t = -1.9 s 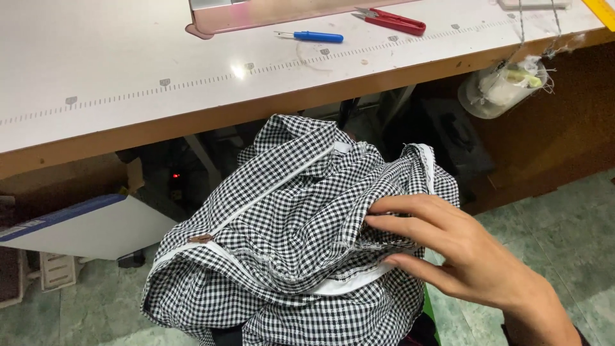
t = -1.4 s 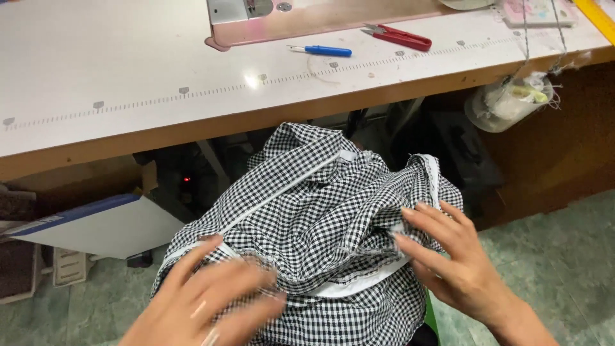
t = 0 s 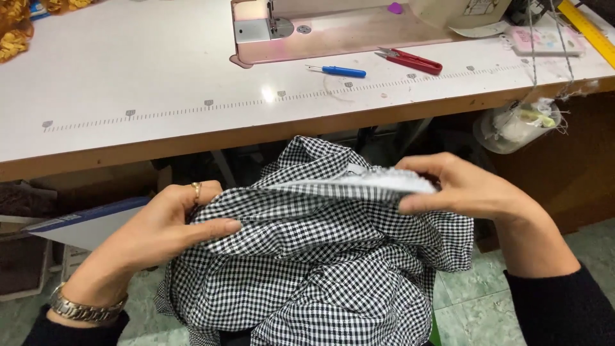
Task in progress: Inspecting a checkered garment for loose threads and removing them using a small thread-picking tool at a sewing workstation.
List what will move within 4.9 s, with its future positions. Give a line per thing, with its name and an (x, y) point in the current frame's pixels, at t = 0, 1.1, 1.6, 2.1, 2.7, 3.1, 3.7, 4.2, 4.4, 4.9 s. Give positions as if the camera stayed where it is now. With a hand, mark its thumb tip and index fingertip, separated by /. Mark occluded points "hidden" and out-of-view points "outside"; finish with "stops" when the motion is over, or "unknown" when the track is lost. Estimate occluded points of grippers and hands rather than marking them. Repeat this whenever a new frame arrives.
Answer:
black-and-white checkered garment: (317, 245) (335, 267) (337, 263) (335, 261) (317, 234) (284, 191) (292, 241) (294, 239) (299, 237) (291, 239)
left hand: (238, 222)/(195, 221) outside (221, 278)/(237, 266) (242, 203)/(264, 181) (98, 150)/(82, 111) unknown
right hand: (401, 209)/(381, 193) outside (488, 243)/(475, 242) (451, 243)/(456, 248) (551, 205)/(557, 202) (535, 198)/(539, 198) (459, 249)/(451, 249) (377, 332)/(375, 320) (380, 329)/(379, 324) (405, 298)/(406, 291)

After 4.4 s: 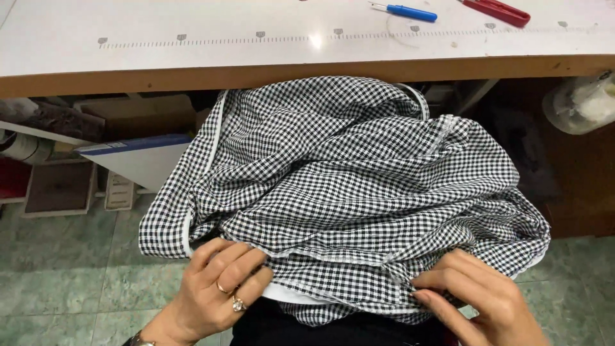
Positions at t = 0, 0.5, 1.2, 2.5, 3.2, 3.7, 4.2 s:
black-and-white checkered garment: (341, 194) (334, 195) (340, 190) (322, 185) stops
left hand: (258, 267)/(268, 273) (271, 249)/(299, 250) (257, 248)/(267, 227) (221, 253)/(242, 238) (240, 265)/(255, 247) (232, 270)/(247, 253) (251, 266)/(264, 256)
right hand: (415, 297)/(413, 292) (447, 272)/(449, 265) (500, 242)/(500, 237) (504, 259)/(539, 250) (528, 271)/(542, 282) (502, 309)/(544, 277) (553, 254)/(518, 251)

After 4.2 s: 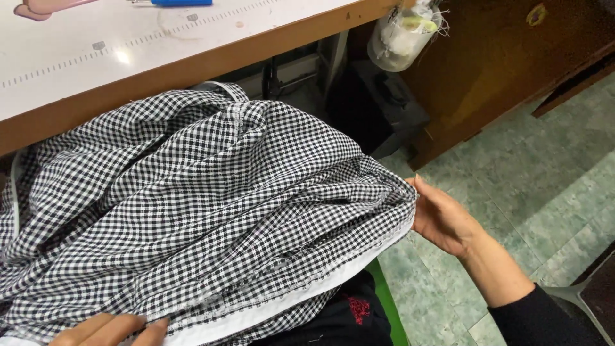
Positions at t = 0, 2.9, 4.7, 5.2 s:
black-and-white checkered garment: (192, 213) (198, 213) (219, 200) (216, 203)
right hand: (414, 179)/(393, 189) (413, 201)/(400, 176) (420, 208)/(414, 196) (415, 211)/(402, 204)

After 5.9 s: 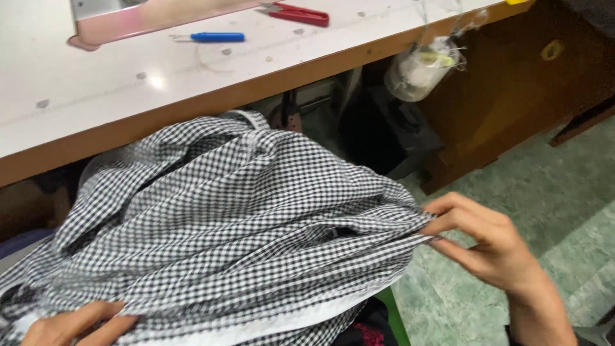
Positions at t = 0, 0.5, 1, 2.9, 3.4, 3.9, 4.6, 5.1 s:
black-and-white checkered garment: (226, 231) (218, 244) (225, 241) (222, 226) (224, 232) (235, 230) (216, 234) (213, 236)
left hand: (126, 337)/(135, 320) outside (153, 314)/(168, 304) (145, 291)/(160, 296) (170, 289)/(171, 284) (145, 292)/(140, 288) (86, 332)/(82, 328) (118, 334)/(117, 319)
right hand: (430, 242)/(424, 235) (434, 230)/(433, 221) (438, 226)/(437, 216) (427, 229)/(421, 222) (428, 230)/(422, 222) (461, 212)/(461, 213) (459, 224)/(458, 216) (453, 234)/(450, 226)

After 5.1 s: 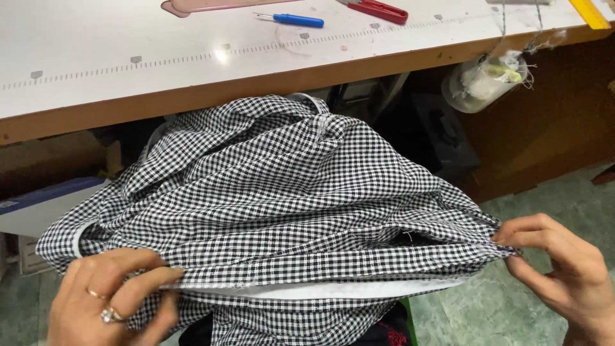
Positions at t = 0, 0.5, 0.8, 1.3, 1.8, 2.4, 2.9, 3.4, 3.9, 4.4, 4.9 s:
black-and-white checkered garment: (269, 211) (269, 207) (267, 201) (272, 201) (277, 205) (276, 204) (274, 203) (273, 201) (279, 204) (286, 209) (284, 209)
left hand: (174, 285)/(177, 271) (222, 290)/(242, 273) (218, 283)/(222, 280) (223, 268)/(242, 262) (227, 278)/(246, 267) (227, 272)/(242, 270) (230, 269)/(243, 269) (225, 267)/(242, 267) (229, 284)/(242, 273) (227, 274)/(234, 273) (195, 274)/(193, 266)
right hand: (505, 253)/(504, 245) (500, 264)/(494, 255) (501, 264)/(473, 262) (511, 271)/(431, 259) (495, 275)/(454, 252) (471, 281)/(448, 256) (476, 282)/(448, 259) (456, 274)/(450, 266) (463, 271)/(462, 264) (458, 271)/(462, 265) (463, 268)/(465, 262)

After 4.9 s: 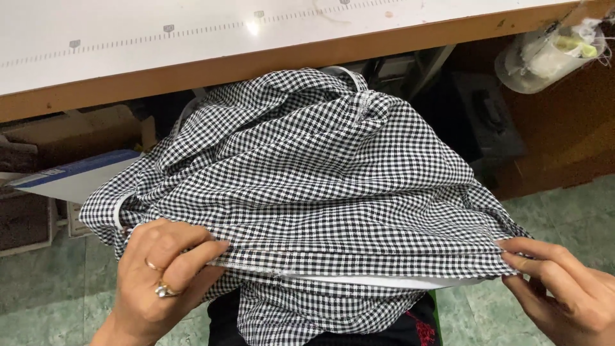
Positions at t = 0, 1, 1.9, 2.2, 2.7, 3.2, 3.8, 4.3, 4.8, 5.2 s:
black-and-white checkered garment: (312, 192) (331, 183) (401, 187) (392, 186) (379, 185) (379, 185) (374, 185) (373, 185) (382, 190) (365, 190)
left hand: (222, 254)/(220, 246) (273, 267)/(283, 211) (513, 278)/(519, 280) (495, 277)/(507, 276) (478, 269)/(487, 269) (470, 257)/(485, 260) (468, 257)/(482, 259) (468, 255)/(481, 260) (450, 239)/(476, 232) (446, 226)/(446, 212)
right hand: (505, 267)/(509, 260) (517, 271)/(531, 283) (547, 291)/(538, 286) (524, 300)/(530, 295) (512, 291)/(510, 292) (504, 290)/(509, 289) (502, 289)/(508, 288) (501, 289)/(507, 286) (530, 269)/(552, 253) (574, 255)/(541, 233)

